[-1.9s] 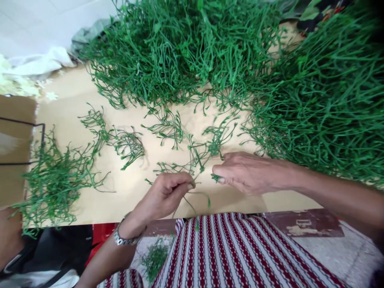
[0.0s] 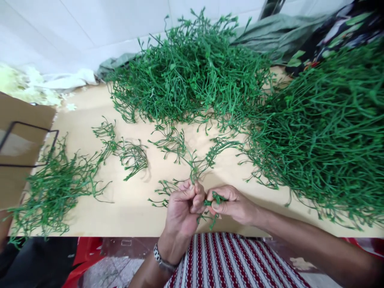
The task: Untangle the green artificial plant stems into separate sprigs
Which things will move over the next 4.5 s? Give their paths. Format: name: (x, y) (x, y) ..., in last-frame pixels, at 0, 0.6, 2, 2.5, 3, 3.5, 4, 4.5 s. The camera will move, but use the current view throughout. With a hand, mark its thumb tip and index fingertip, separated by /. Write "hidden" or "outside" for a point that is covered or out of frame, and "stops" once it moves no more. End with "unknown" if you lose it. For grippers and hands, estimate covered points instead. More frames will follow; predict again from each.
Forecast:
small green plastic sprig: (211, 204) (218, 208) (232, 209) (232, 209) (232, 209) (232, 209) hidden hidden
tangled green plastic sprig: (217, 150) (217, 150) (217, 150) (217, 150) (219, 164) (223, 165) (211, 192) (226, 182)
long branching green plastic sprig: (177, 184) (177, 184) (177, 184) (181, 181) (172, 179) (170, 164) (170, 175) (170, 175)
left hand: (201, 190)/(197, 193) (201, 189)/(199, 193) (232, 208)/(231, 204) (204, 180)/(208, 172) (181, 188)/(183, 188) (178, 172)/(179, 170) (200, 187)/(203, 194) (216, 183)/(220, 184)
right hand: (211, 207)/(213, 215) (220, 203)/(219, 208) unknown

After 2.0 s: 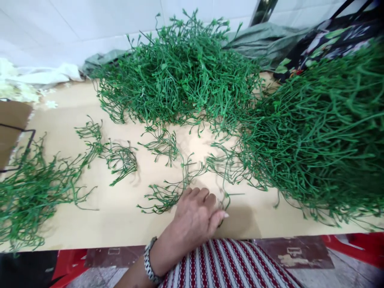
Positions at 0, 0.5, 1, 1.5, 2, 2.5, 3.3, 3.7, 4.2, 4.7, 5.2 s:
tangled green plastic sprig: (223, 164) (223, 164) (213, 166) (216, 167) (204, 192) (217, 183) (207, 210) (203, 213) (197, 217) (193, 220) (191, 215)
long branching green plastic sprig: (167, 194) (171, 187) (162, 184) (160, 169) (160, 178) stops
left hand: (222, 213)/(222, 208) (195, 185)/(200, 176) (172, 193)/(174, 193) (169, 176)/(170, 174) (191, 193)/(194, 200) (208, 187)/(211, 188) (206, 199)/(200, 196) (205, 199)/(200, 202) (206, 205)/(199, 215) (196, 203)/(180, 219) (198, 199)/(196, 211)

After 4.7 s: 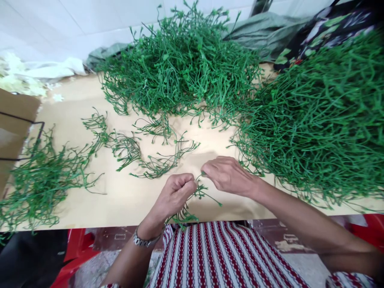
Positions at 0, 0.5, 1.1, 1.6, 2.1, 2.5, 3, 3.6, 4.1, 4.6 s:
tangled green plastic sprig: (193, 197) (192, 191) (199, 220) (186, 194) (189, 190) (192, 190) (194, 189) (193, 181) (182, 170) (194, 172)
left hand: (196, 182)/(181, 195) (198, 177)/(196, 188) (203, 211)/(202, 229) (193, 176)/(193, 186) (192, 169)/(192, 179) (194, 172)/(192, 182) (195, 168)/(195, 177) (190, 162)/(191, 168) (173, 142)/(171, 151) (185, 157)/(183, 157)
right hand: (212, 168)/(209, 173) (196, 185)/(190, 174) (213, 207)/(221, 215) (214, 169)/(215, 179) (189, 187)/(194, 187) (189, 187)/(190, 190) (188, 182)/(189, 188) (190, 180)/(196, 186) (189, 177)/(195, 185) (201, 167)/(199, 171)

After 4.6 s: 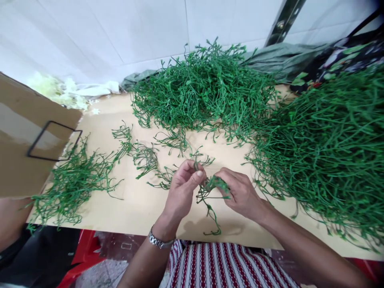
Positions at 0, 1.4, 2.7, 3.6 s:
tangled green plastic sprig: (211, 187) (219, 215) (206, 184) (205, 180)
left hand: (204, 172)/(201, 172) (206, 211)/(202, 215) (203, 173)/(196, 175) (202, 156)/(195, 158)
right hand: (217, 182)/(215, 187) (235, 210)/(237, 214) (204, 190)/(201, 174) (208, 183)/(206, 189)

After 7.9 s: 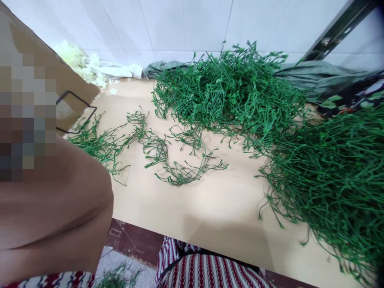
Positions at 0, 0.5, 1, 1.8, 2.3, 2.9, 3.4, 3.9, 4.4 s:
long branching green plastic sprig: (187, 172) (187, 172) (187, 172) (197, 187) (194, 180) (210, 172) (213, 170) (215, 174) (217, 188)
curved green plastic stem cluster: (189, 138) (189, 138) (189, 138) (189, 138) (214, 170) (236, 202) (236, 202) (233, 206) (234, 228)

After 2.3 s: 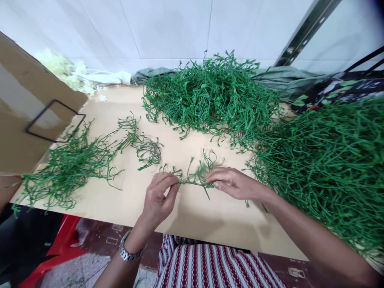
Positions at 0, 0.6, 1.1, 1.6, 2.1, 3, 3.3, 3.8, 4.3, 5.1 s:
long branching green plastic sprig: (187, 179) (202, 169) (204, 167) (206, 171) (208, 183) (209, 182) (210, 184) (211, 182) (207, 177) (204, 182)
curved green plastic stem cluster: (206, 168) (223, 192) (223, 192) (222, 196) (222, 213) (219, 208) (220, 209) (215, 209) (214, 208) (211, 216)
left hand: (179, 184)/(183, 187) (192, 168)/(194, 177) (199, 175)/(211, 175) (210, 176)/(208, 178) (213, 185)/(210, 184) (210, 181)/(207, 186) (215, 182)/(210, 186) (220, 179)/(211, 182) (213, 174)/(211, 177) (204, 167)/(199, 171)
right hand: (212, 186)/(205, 186) (237, 185)/(229, 186) (221, 175)/(220, 181) (216, 179)/(212, 185) (216, 181)/(209, 177) (217, 180)/(215, 188) (214, 187)/(215, 189) (218, 184)/(217, 185) (204, 188)/(206, 174) (206, 186)/(205, 195)

